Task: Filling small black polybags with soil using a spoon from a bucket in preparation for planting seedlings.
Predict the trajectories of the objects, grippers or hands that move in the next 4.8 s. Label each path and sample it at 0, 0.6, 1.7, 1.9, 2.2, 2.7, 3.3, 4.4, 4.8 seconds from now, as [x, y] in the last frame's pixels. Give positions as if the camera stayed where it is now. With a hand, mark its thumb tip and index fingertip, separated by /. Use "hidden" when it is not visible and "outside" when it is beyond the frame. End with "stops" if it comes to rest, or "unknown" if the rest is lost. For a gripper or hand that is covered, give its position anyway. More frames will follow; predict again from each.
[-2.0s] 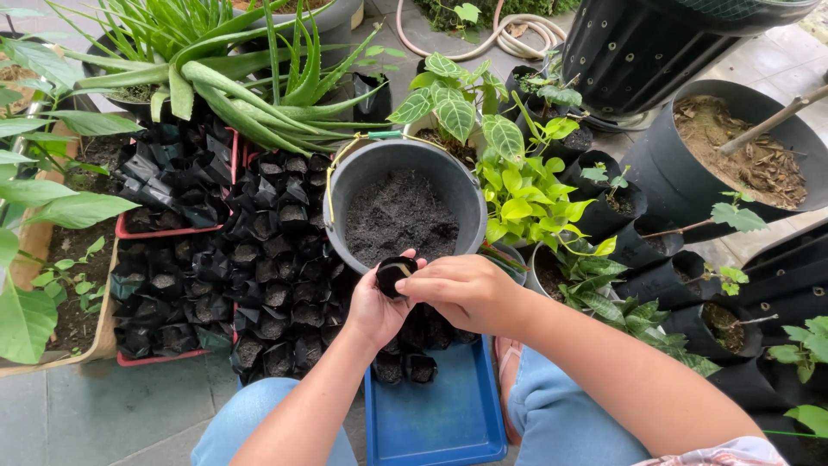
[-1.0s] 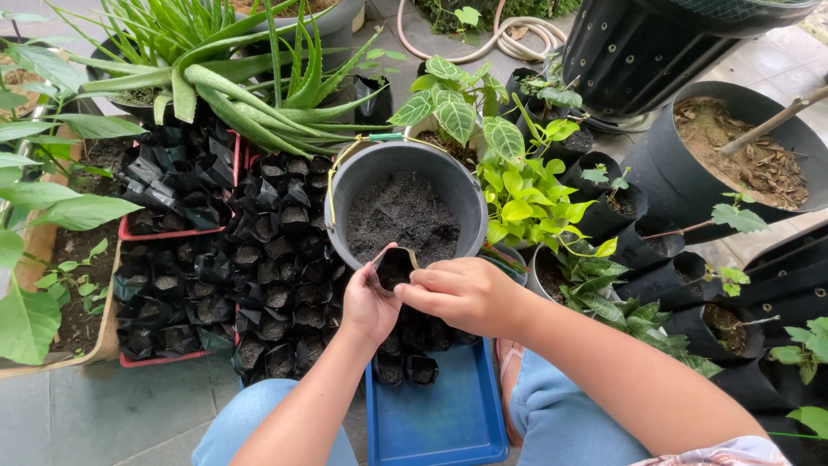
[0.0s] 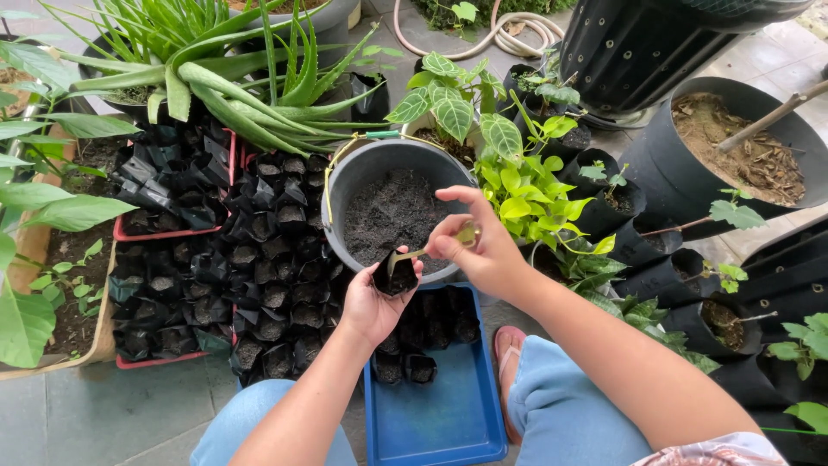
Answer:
small black polybag: [395, 276] [399, 273] [395, 271] [389, 272] [383, 268] [376, 264] [389, 267] [393, 271] [400, 279]
metal spoon: [419, 252] [418, 250] [417, 261] [422, 260] [431, 248] [450, 188] [438, 238] [436, 277] [441, 235]
left hand: [380, 263]/[406, 249] [374, 262]/[396, 245] [364, 261]/[384, 241] [363, 260]/[383, 241] [360, 262]/[378, 244] [349, 264]/[364, 246] [360, 263]/[377, 244] [363, 260]/[383, 239] [371, 263]/[391, 243]
right hand: [436, 241]/[436, 197] [436, 249]/[436, 236] [433, 262]/[420, 249] [443, 244]/[438, 226] [464, 217]/[462, 199] [468, 201]/[453, 194] [476, 226]/[461, 226] [446, 234]/[446, 211] [426, 237]/[432, 226]

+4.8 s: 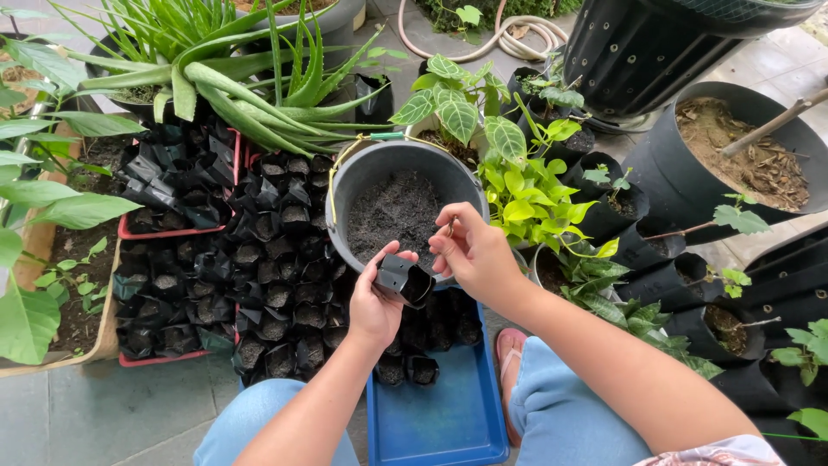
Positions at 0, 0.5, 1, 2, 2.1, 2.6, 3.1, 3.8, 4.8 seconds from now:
metal spoon: [446, 237] [429, 264] [413, 269] [416, 252] [417, 254] [413, 274] [405, 272] [404, 266] [413, 266]
right hand: [431, 239]/[437, 227] [428, 250]/[433, 249] [419, 268]/[424, 268] [437, 257]/[434, 251] [433, 265]/[423, 261] [436, 287]/[420, 285] [431, 298]/[404, 303] [426, 303]/[396, 304] [424, 274]/[411, 279]

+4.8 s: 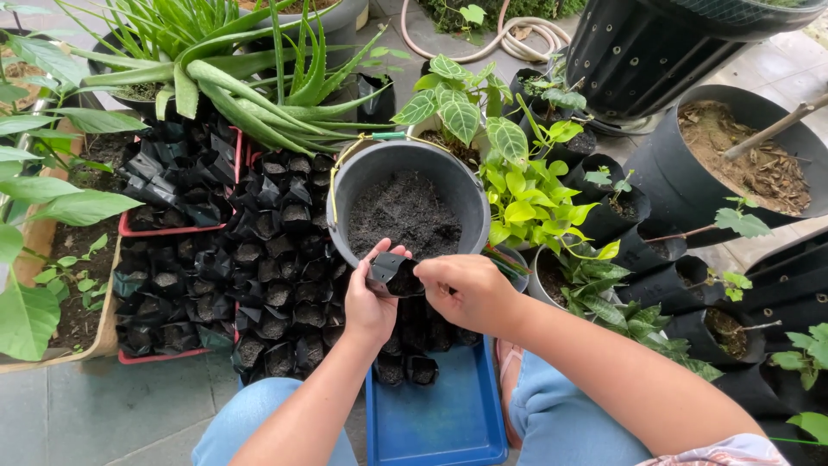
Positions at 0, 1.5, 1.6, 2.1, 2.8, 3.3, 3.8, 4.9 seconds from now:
small black polybag: [395, 273] [393, 277] [392, 277] [392, 276] [390, 276] [377, 265] [394, 272] [471, 307]
left hand: [364, 261]/[386, 241] [373, 262]/[395, 253] [372, 262]/[398, 251] [371, 264]/[397, 253] [366, 264]/[392, 252] [359, 257]/[372, 250] [372, 268]/[385, 260] [466, 281]/[463, 285]
right hand: [426, 274]/[413, 279] [429, 279]/[404, 282] [434, 285]/[405, 288] [435, 290]/[403, 290] [434, 292]/[403, 289] [454, 242]/[449, 240] [409, 294]/[407, 284] [479, 309]/[481, 303]

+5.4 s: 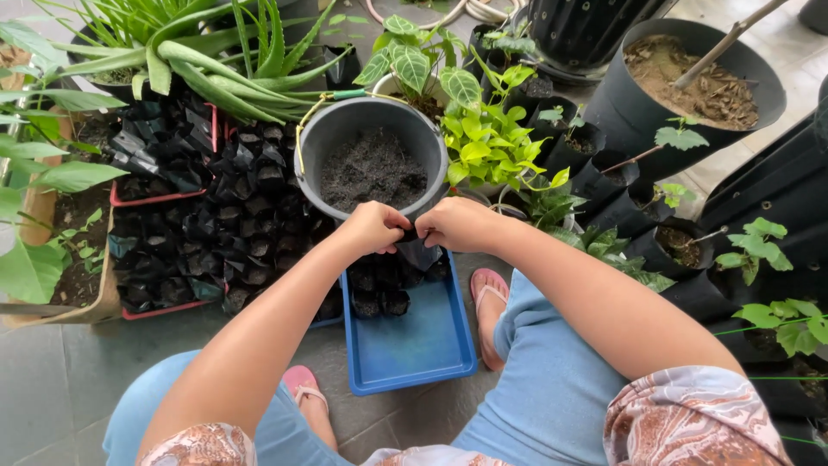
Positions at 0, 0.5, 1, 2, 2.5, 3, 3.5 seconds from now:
small black polybag: [417, 249] [440, 269] [422, 286] stops
left hand: [399, 233]/[407, 227] [427, 269]/[437, 253] [413, 299]/[414, 284] [421, 315]/[427, 310] [430, 301]/[419, 295] [378, 274]/[390, 266] [373, 289]/[380, 287]
right hand: [427, 244]/[426, 237] [463, 267]/[459, 262] [461, 267]/[460, 261] [450, 249]/[448, 243] [456, 210]/[456, 205] [452, 214]/[454, 213] [473, 224]/[468, 218]

